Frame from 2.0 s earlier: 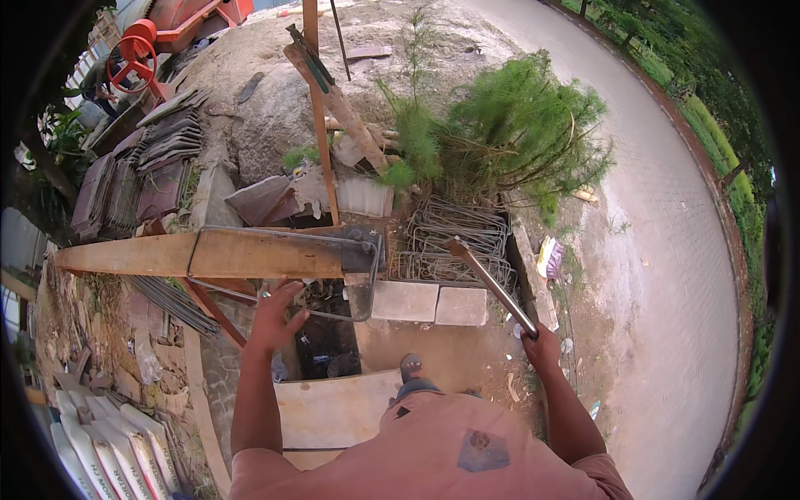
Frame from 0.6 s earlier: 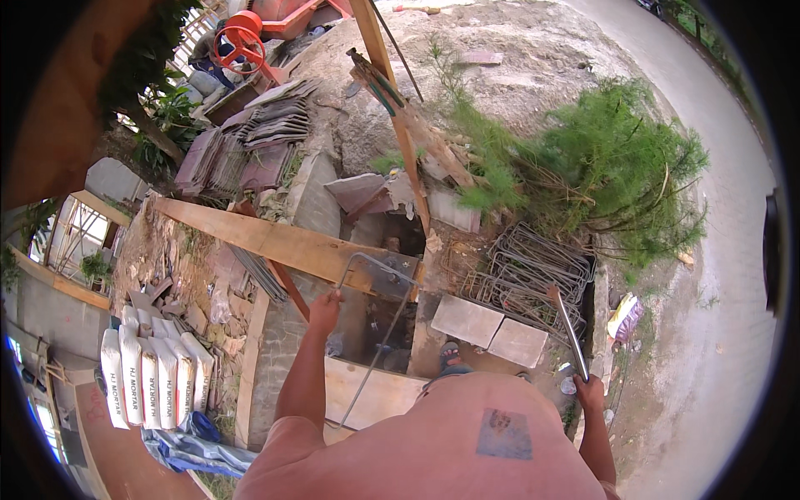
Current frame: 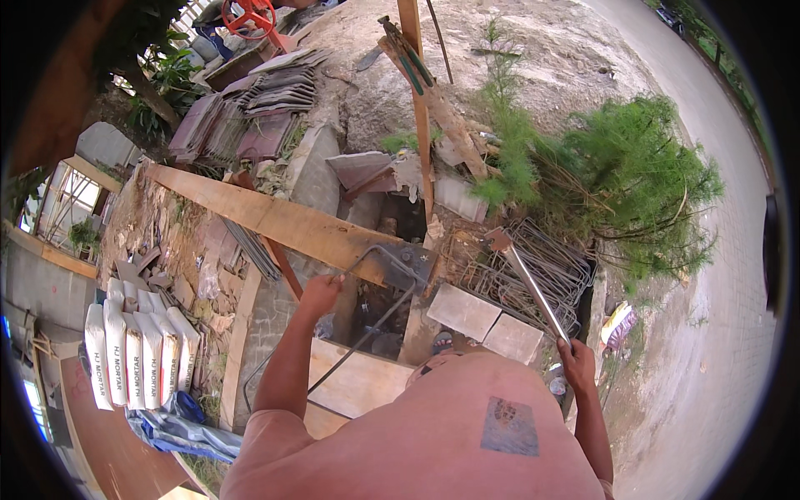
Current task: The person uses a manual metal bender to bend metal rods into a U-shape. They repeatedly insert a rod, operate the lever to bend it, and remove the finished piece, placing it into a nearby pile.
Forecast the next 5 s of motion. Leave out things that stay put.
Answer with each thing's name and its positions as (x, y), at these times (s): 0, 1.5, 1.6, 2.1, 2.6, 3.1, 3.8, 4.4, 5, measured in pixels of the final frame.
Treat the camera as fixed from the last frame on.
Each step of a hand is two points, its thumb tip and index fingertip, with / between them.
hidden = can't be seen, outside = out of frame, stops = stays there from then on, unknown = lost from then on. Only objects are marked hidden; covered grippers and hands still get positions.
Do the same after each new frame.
steel bending lever: (531, 287) (491, 313) (491, 313) (480, 329) (545, 280) (524, 224) (548, 244) (497, 301) (519, 244)
bent rectangular steel rod: (348, 354) (366, 378) (367, 378) (370, 369) (377, 365) stops
left hand: (342, 276)/(335, 289) (348, 282)/(346, 298) (348, 283)/(346, 299) (346, 281)/(346, 297) (352, 279)/(350, 297) (355, 281)/(356, 298) (358, 283)/(357, 301) (349, 282)/(349, 301) (349, 278)/(350, 298)
right hand: (558, 341)/(566, 356) (540, 345)/(559, 346) (542, 347)/(561, 347) (521, 355)/(540, 351) (556, 294)/(567, 279) (521, 249)/(530, 227) (554, 252)/(577, 239) (523, 315)/(540, 330) (539, 241)/(541, 231)

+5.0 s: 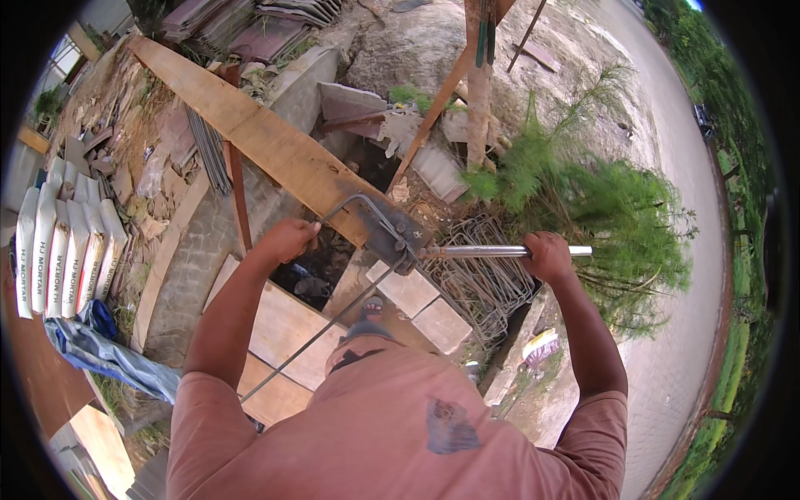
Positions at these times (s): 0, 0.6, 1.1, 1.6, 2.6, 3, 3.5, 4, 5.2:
steel bending lever: (502, 251) (497, 222) (495, 223) (465, 218) (466, 259) (437, 328) (479, 307) (443, 317) (495, 393)
bent rectangular steel rod: (322, 331) (320, 332) (319, 334) (306, 331) (292, 285) (297, 284) (304, 277) (296, 284) (283, 278)
left hand: (318, 224)/(311, 247) (318, 226)/(311, 248) (317, 227)/(309, 249) (299, 236)/(286, 225) (285, 319)/(278, 322) (303, 309)/(297, 306) (311, 308)/(306, 310) (310, 306)/(304, 317) (204, 336)/(215, 342)
right hand: (523, 256)/(529, 248) (511, 217)/(507, 211) (507, 220)/(504, 212) (523, 200)/(525, 195) (519, 297)/(524, 296) (441, 380)/(454, 383) (512, 357)/(526, 351) (462, 363)/(472, 372) (495, 415)/(491, 422)

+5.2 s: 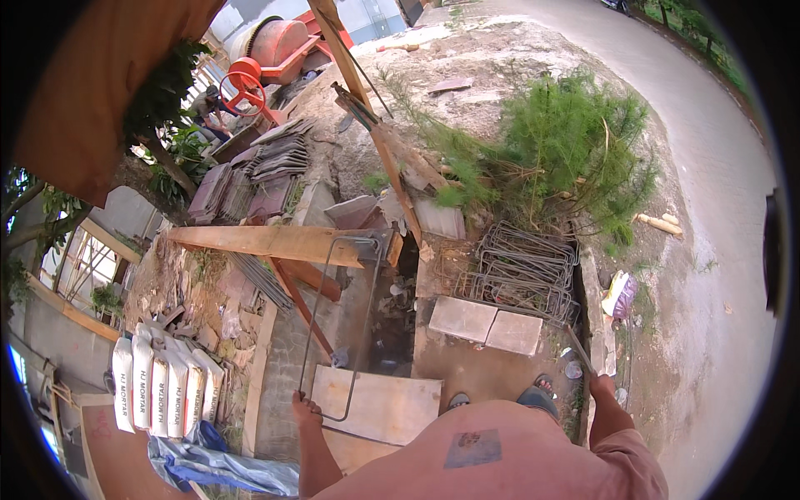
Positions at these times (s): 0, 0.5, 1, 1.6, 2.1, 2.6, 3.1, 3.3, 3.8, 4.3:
steel bending lever: (581, 351) (599, 374) (609, 386) (619, 404) (609, 415) (620, 406) (606, 419) (601, 401) (523, 385) (409, 349)
bent rectangular steel rod: (340, 327) (391, 277) (514, 343) (564, 244) (586, 277) (567, 274) hidden hidden hidden hidden
left hand: (290, 387)/(300, 392) (307, 297)/(295, 309) (491, 306)/(485, 315) (545, 208)/(538, 212) (568, 252)/(562, 254) (520, 226)/(510, 226) (467, 367)/(446, 351) (418, 431)/(395, 426) (438, 426)/(421, 424) (403, 450)/(399, 455)
right hand: (593, 371)/(597, 383) (608, 383)/(614, 389) (615, 408)/(615, 421) (617, 429)/(616, 442) (611, 435)/(611, 445) (619, 431)/(619, 440) (610, 435)/(614, 444) (605, 410)/(612, 412) (554, 319)/(561, 319) (446, 348)/(459, 350)

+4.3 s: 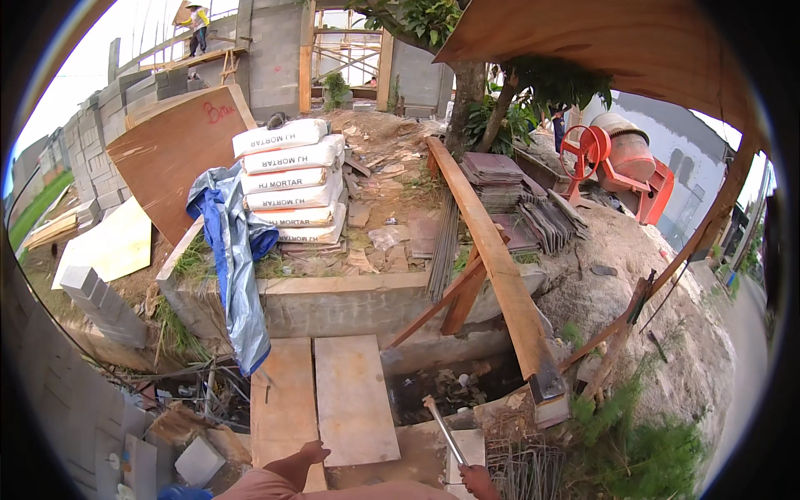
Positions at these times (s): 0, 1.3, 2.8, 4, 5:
steel bending lever: (448, 435) (501, 267) (508, 283) (510, 281) (504, 271)
long straight steel rod: hidden hidden (430, 286) (424, 243) (398, 249)
left hand: (332, 452)/(321, 446) (317, 432)/(314, 430) (412, 329)/(406, 331) (408, 280)/(413, 286) (387, 265)/(389, 274)
right hand: (460, 466)/(461, 476) (499, 288)/(513, 277) (509, 305)/(523, 292) (511, 304)/(524, 291) (505, 294)/(518, 284)

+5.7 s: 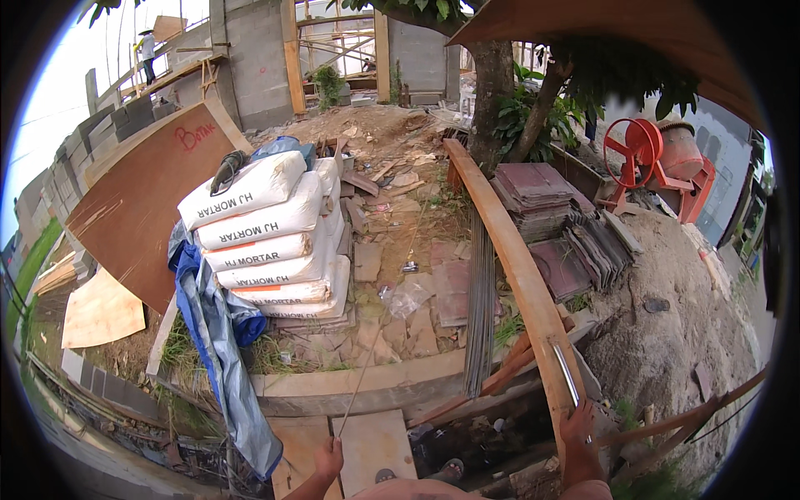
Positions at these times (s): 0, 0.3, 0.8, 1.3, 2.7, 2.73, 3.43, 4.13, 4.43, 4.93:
steel bending lever: (568, 377) (570, 375) (569, 380) (562, 370) outside outside hidden hidden hidden hidden
long straight steel rod: (364, 369) (412, 346) (441, 332) (467, 387) outside outside outside outside outside outside
left hand: (338, 440)/(337, 444) (361, 438)/(356, 443) (372, 448)/(366, 451) (424, 483)/(424, 483) outside outside outside outside (583, 485)/(575, 471) (590, 475)/(583, 457)
right hand: (567, 414)/(584, 400) (569, 414)/(587, 398) (566, 414)/(585, 397) (567, 398)/(574, 391) outside outside unknown

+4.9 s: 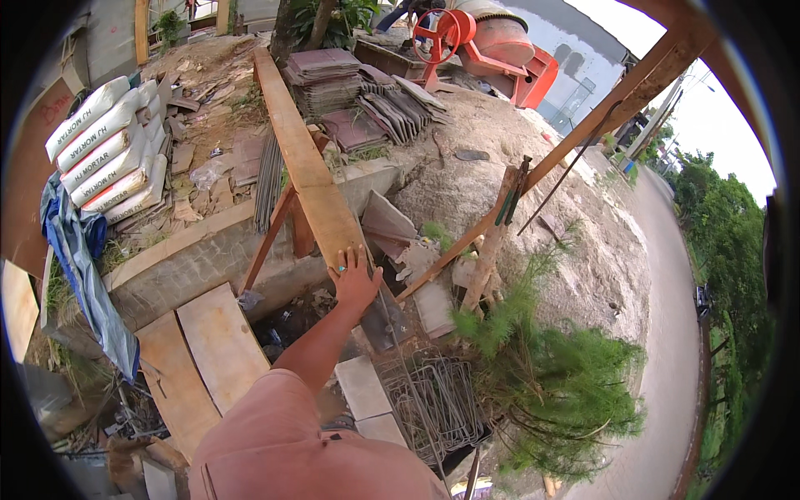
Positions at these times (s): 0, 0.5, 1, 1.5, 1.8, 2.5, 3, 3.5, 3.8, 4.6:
steel bending lever: (472, 475) (507, 476) (500, 484) (487, 482) (485, 479) (478, 472) (499, 456) (453, 400) (460, 392) (466, 351)
right hand: outside outside outside outside outside outside (476, 491)/(485, 493) (460, 422)/(475, 422) (459, 399)/(470, 398) (465, 358)/(471, 352)

